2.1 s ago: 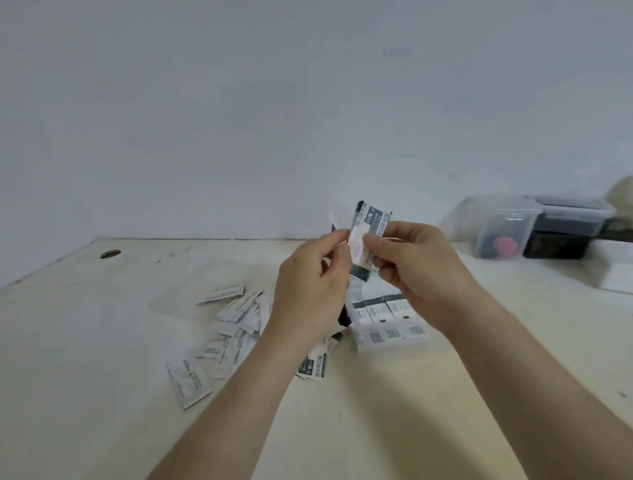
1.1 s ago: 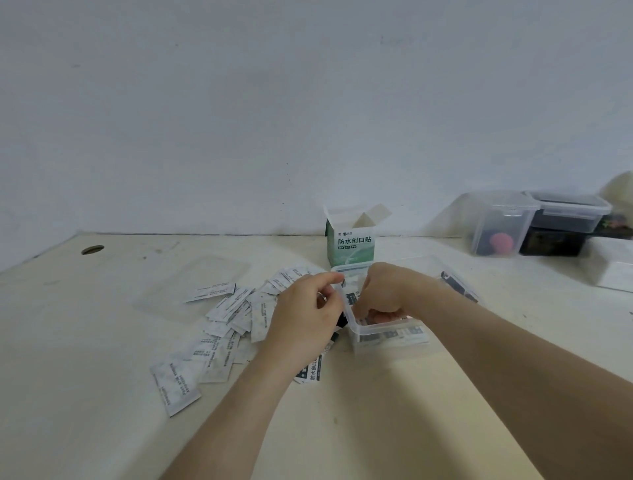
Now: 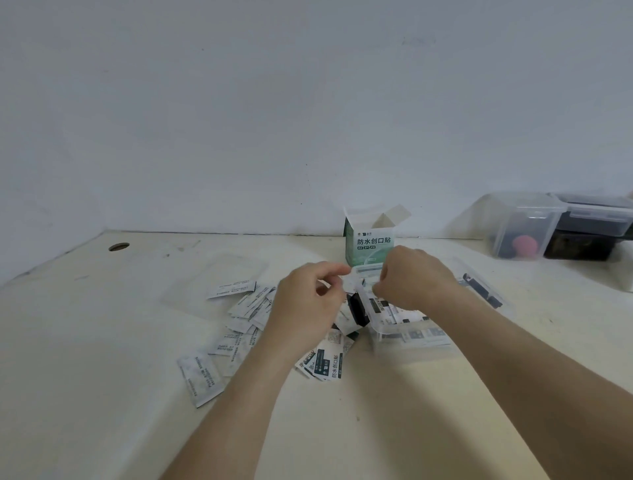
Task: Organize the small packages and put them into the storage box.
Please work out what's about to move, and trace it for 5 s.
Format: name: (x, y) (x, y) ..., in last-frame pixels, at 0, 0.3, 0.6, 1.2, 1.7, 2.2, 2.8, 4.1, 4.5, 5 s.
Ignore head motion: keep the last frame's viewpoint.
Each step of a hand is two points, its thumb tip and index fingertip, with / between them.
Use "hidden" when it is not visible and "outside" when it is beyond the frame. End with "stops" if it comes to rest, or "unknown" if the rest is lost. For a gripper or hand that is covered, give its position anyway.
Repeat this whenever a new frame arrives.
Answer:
stack of white and green bandage packets: hidden hidden (276, 320) (272, 314) (290, 289) (266, 294) (238, 302) (247, 301) (275, 287) (279, 292)
left hand: (339, 278)/(355, 268) (273, 292)/(295, 289) (267, 334)/(271, 313) (264, 314)/(271, 305) (281, 328)/(296, 262) (265, 284)/(254, 256) (241, 293)/(240, 269) (229, 310)/(236, 314) (245, 291)/(247, 283) (263, 288)/(271, 286)
right hand: (385, 285)/(387, 286) (306, 251)/(297, 252) (280, 335)/(284, 310) (281, 311)/(275, 307) (287, 300)/(272, 313) (273, 298)/(255, 314) (292, 316)/(293, 316) (311, 307)/(297, 285) (295, 302)/(286, 289) (284, 292)/(281, 285)

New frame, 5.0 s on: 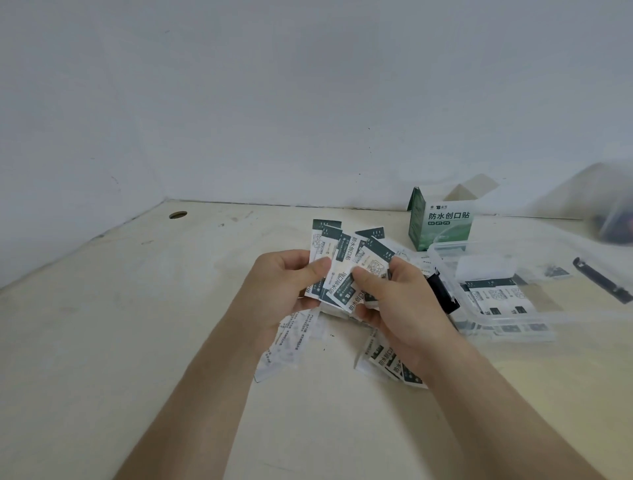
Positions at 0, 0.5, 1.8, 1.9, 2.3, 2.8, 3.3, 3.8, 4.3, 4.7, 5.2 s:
stack of white and green bandage packets: (346, 267) (365, 273) (361, 277) (367, 280) (356, 283) (351, 277) (349, 279) (332, 277) (346, 263) (348, 269) (410, 231)
left hand: (330, 262)/(337, 260) (363, 264)/(342, 299) (349, 234)/(331, 282) (360, 237)/(339, 259) (379, 333)/(385, 238) (374, 310)/(360, 246) (332, 239)/(339, 251) (323, 241)/(331, 249) (380, 330)/(362, 193) (381, 318)/(377, 204) (417, 192)/(408, 159)
right hand: (352, 268)/(348, 259) (356, 258)/(334, 266) (350, 253)/(328, 260) (359, 257)/(340, 260) (343, 290)/(324, 282) (355, 253)/(328, 263) (348, 255)/(340, 270) (316, 289)/(337, 280) (335, 265)/(348, 269) (346, 251)/(328, 276) (400, 244)/(428, 240)

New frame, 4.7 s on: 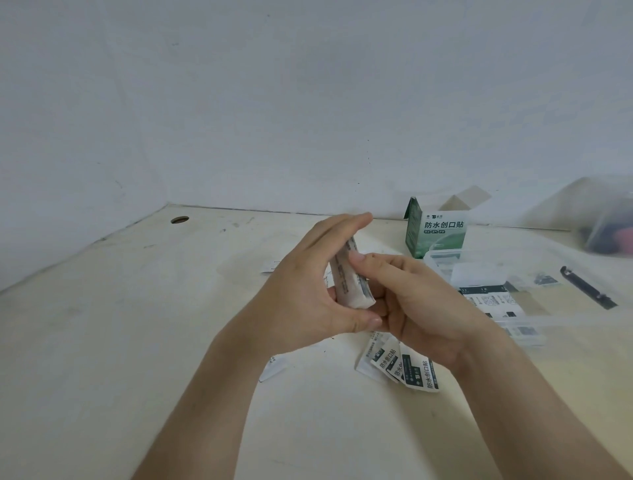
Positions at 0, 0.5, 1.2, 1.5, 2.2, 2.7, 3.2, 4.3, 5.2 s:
stack of white and green bandage packets: (350, 273) (408, 238) (501, 275) (476, 294) (473, 297) (455, 301) (461, 303) (462, 309) (469, 309)
left hand: (381, 319)/(378, 213) (415, 202)/(407, 172) (483, 244)/(481, 211) (448, 264)/(464, 256) (458, 285)/(445, 303) (439, 261)/(448, 242) (434, 266)/(438, 240) (429, 267)/(434, 246) (432, 267)/(434, 246)
right hand: (349, 256)/(331, 279) (399, 250)/(425, 247) (501, 272)/(500, 264) (507, 297)/(498, 288) (475, 300)/(473, 292) (453, 298)/(457, 290) (452, 285)/(473, 280) (453, 325)/(447, 300) (470, 322)/(458, 298)

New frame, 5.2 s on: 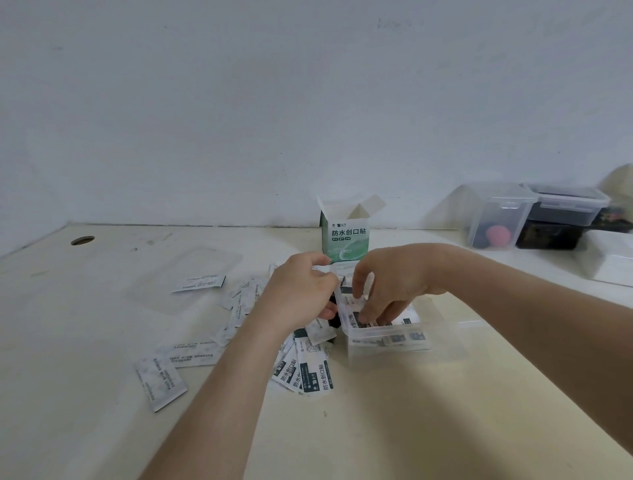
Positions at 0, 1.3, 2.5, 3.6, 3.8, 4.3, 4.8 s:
stack of white and green bandage packets: (362, 310) (367, 314) (372, 316) (364, 248) (374, 249) (405, 254) (397, 256)
left hand: (327, 274)/(332, 254) (328, 278)/(334, 259) (327, 276)/(330, 255) (420, 281)/(358, 178) (417, 274)/(400, 207) (387, 227)/(385, 187) (385, 240)/(385, 212)
right hand: (360, 321)/(355, 300) (353, 306)/(356, 292) (357, 317)/(380, 308) (361, 246)/(335, 248) (370, 237)/(350, 240) (382, 254)/(370, 247) (371, 265)/(352, 253)

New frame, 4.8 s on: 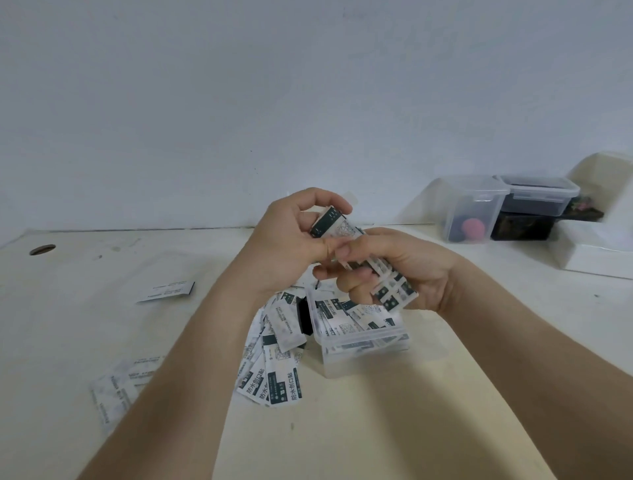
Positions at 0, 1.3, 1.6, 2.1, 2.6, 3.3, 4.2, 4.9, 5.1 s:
stack of white and green bandage packets: (362, 257) (386, 259) (394, 253) (390, 239) (413, 268) (403, 311) (407, 324) (413, 326) (424, 328)
left hand: (350, 241)/(349, 211) (389, 232)/(389, 235) (395, 225)/(396, 222) (381, 217)/(387, 227) (373, 249)/(382, 252) (375, 317)/(392, 317) (374, 315)/(399, 315) (370, 313)/(397, 313) (366, 302)/(395, 304)
right hand: (333, 268)/(316, 255) (382, 269)/(409, 267) (381, 254)/(398, 251) (391, 259)/(401, 236) (430, 251)/(413, 259) (422, 298)/(409, 303) (412, 313)/(423, 317) (423, 350)/(404, 316) (411, 336)/(407, 304)

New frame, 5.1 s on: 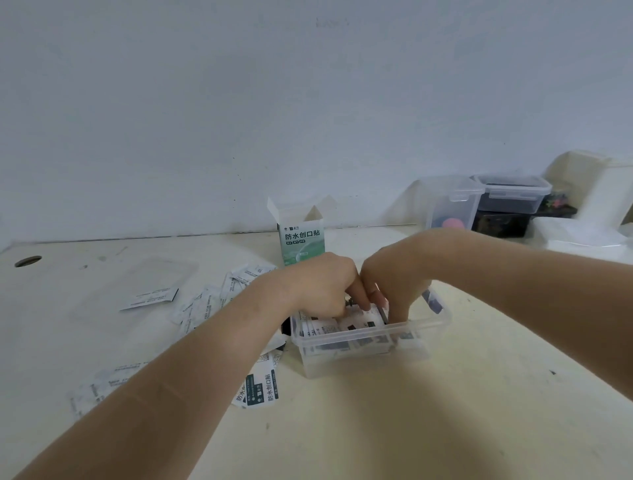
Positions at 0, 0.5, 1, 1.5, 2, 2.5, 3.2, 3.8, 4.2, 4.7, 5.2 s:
stack of white and green bandage packets: (401, 327) (395, 313) stops
loose bunch of white and green bandage packets: hidden hidden hidden hidden hidden hidden (212, 302) (211, 323) (178, 303) (177, 323) (201, 287)
left hand: (342, 302)/(371, 304) (313, 297)/(340, 325) (318, 301)/(353, 323) (313, 306)/(341, 323) (317, 304)/(347, 330) (326, 284)/(352, 294) (213, 333)/(218, 312) (195, 327)/(204, 281) (171, 291)/(164, 256) (133, 241)/(146, 249) (176, 277)/(178, 243)
right hand: (385, 334)/(383, 303) (346, 324)/(375, 314) (354, 313)/(368, 311) (347, 316)/(359, 318) (370, 315)/(373, 308) (341, 305)/(352, 297) (223, 327)/(221, 309) (221, 324)/(209, 283) (179, 303)/(204, 283) (173, 328)/(157, 328) (193, 301)/(186, 289)

